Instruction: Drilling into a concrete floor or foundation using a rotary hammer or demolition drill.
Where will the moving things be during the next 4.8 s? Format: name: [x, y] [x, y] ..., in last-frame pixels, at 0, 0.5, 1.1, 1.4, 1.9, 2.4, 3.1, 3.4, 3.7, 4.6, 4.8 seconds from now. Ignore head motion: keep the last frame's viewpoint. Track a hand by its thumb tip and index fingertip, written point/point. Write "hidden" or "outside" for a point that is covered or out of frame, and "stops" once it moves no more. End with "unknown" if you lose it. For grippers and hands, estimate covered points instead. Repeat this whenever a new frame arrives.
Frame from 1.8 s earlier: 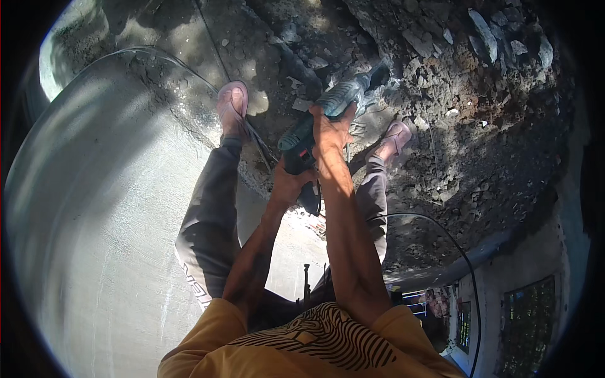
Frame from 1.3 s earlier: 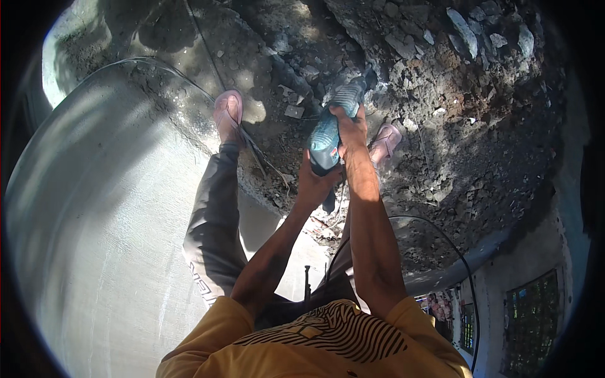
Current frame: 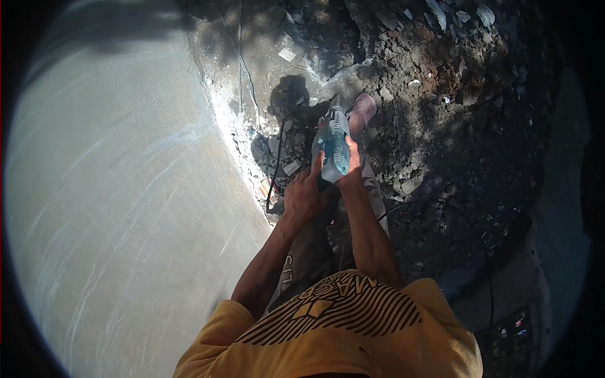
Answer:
teal corded rotary hammer drill: [334, 146] [344, 143] [345, 123] [342, 121] [340, 114] [343, 107] [345, 108] [348, 111] [350, 113] [353, 117] [351, 118]
left hand: [331, 189]/[318, 151] [331, 176]/[343, 151] [341, 153]/[352, 128] [333, 154]/[344, 130] [330, 143]/[343, 116] [336, 135]/[343, 108] [339, 141]/[341, 113] [344, 152]/[345, 121] [350, 155]/[349, 124] [352, 164]/[354, 129] [350, 168]/[352, 133]
right hand: [351, 135]/[332, 128] [368, 140]/[349, 135] [359, 124]/[367, 130] [354, 127]/[365, 133] [357, 117]/[363, 128] [354, 107]/[363, 119] [355, 111]/[363, 128] [358, 117]/[363, 120] [363, 122]/[368, 121] [365, 126]/[373, 126] [364, 131]/[371, 134]

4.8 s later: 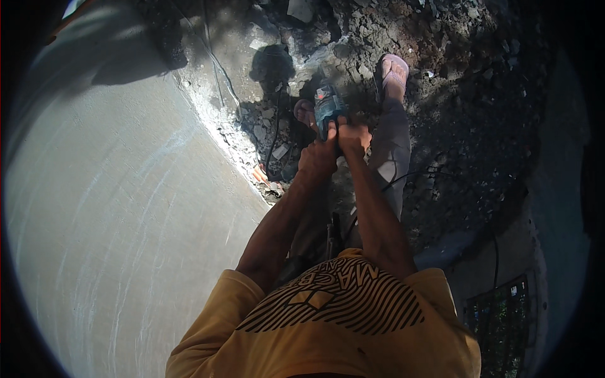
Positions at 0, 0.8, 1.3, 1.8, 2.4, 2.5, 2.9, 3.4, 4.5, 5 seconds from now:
teal corded rotary hammer drill: [329, 108] [320, 82] [325, 96] [336, 103] [325, 90] [324, 90] [320, 84] [322, 78] [288, 56] [296, 48]
left hand: [332, 157]/[330, 123] [327, 116]/[317, 89] [333, 147]/[331, 112] [342, 153]/[329, 119] [333, 119]/[317, 90] [333, 119]/[317, 91] [326, 113]/[311, 84] [327, 110]/[317, 79] [293, 70]/[285, 45] [306, 66]/[296, 37]
right hand: [343, 119]/[351, 120] [324, 88]/[334, 94] [336, 106]/[342, 101] [339, 113]/[353, 106] [330, 79]/[334, 78] [331, 79]/[336, 78] [327, 75]/[333, 73] [330, 69]/[335, 67] [288, 30]/[293, 35] [299, 22]/[300, 28]

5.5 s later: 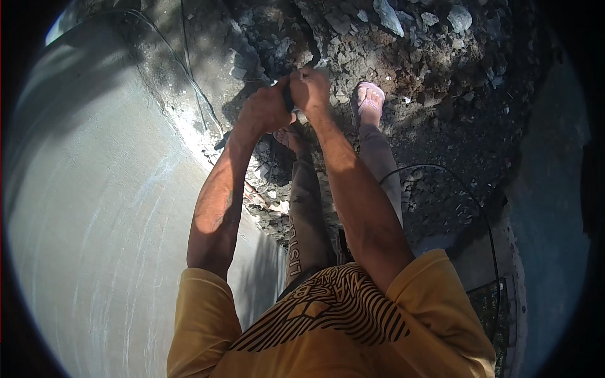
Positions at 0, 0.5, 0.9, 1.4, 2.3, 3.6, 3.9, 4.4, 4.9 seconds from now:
teal corded rotary hammer drill: [289, 95] [299, 103] [287, 100] [308, 99] [314, 138] [328, 125] [328, 121] [330, 121] [314, 124]
left hand: [294, 114]/[288, 80] [298, 131]/[299, 90] [290, 120]/[288, 83] [308, 134]/[308, 103] [307, 193]/[311, 163] [326, 162]/[332, 131] [324, 160]/[331, 133] [327, 164]/[334, 135] [306, 163]/[311, 133]
right hand: [294, 74]/[296, 78] [308, 88]/[313, 82] [298, 80]/[297, 76] [317, 104]/[316, 99] [321, 157]/[320, 149] [342, 128]/[350, 121] [342, 124]/[347, 119] [342, 129]/[348, 122] [321, 128]/[334, 119]

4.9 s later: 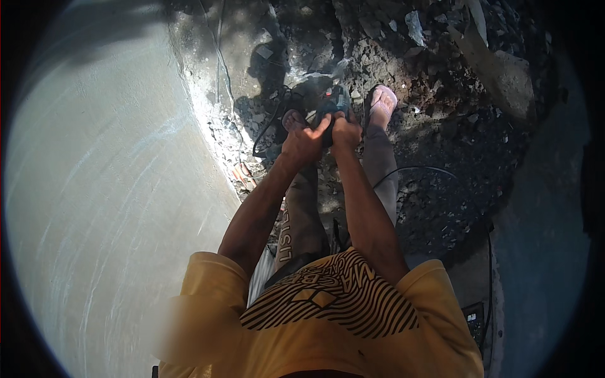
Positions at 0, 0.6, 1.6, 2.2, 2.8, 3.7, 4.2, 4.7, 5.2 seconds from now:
teal corded rotary hammer drill: [332, 109] [326, 111] [321, 116] [316, 114] [305, 102] [258, 54] [265, 56] [283, 74] [295, 82]
left hand: [317, 144]/[328, 116] [317, 151]/[321, 121] [317, 154]/[313, 121] [314, 155]/[306, 121] [299, 133]/[292, 101] [260, 66]/[257, 63] [268, 75]/[265, 68] [286, 97]/[279, 76] [297, 101]/[288, 81]
right hand: [338, 113]/[351, 109] [330, 117]/[345, 113] [322, 118]/[338, 111] [314, 118]/[329, 112] [291, 110]/[300, 94] [252, 40]/[263, 34] [260, 46]/[270, 39] [277, 68]/[286, 62] [289, 72]/[296, 69]

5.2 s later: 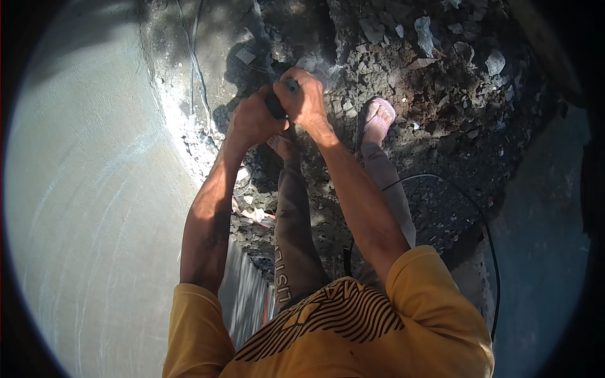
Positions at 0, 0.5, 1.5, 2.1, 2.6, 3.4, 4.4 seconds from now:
teal corded rotary hammer drill: [283, 96] [301, 111] [312, 135] [341, 138] [356, 140] [359, 128] [373, 132]
left hand: [285, 120]/[274, 94] [305, 134]/[292, 104] [320, 180]/[302, 156] [361, 176]/[324, 151] [378, 178]/[341, 154] [394, 178]/[352, 158] [403, 182]/[371, 163]
right hand: [276, 84]/[285, 79] [297, 99]/[299, 96] [343, 119]/[315, 116] [361, 112]/[337, 116] [367, 125]/[363, 129] [361, 149]/[375, 127] [381, 154]/[389, 136]

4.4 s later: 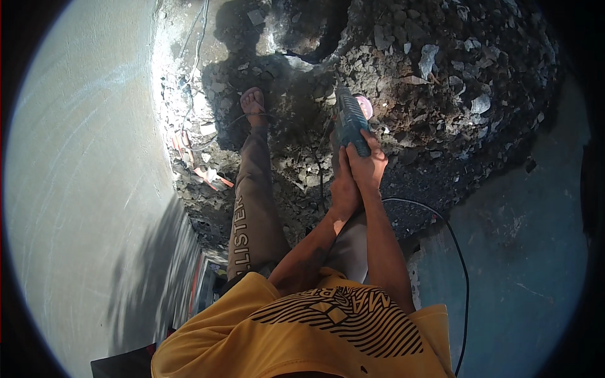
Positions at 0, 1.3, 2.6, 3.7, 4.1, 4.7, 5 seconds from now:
right hand: [353, 144]/[364, 131] [353, 140]/[363, 128] [358, 140]/[368, 128] [360, 139]/[369, 127] stops

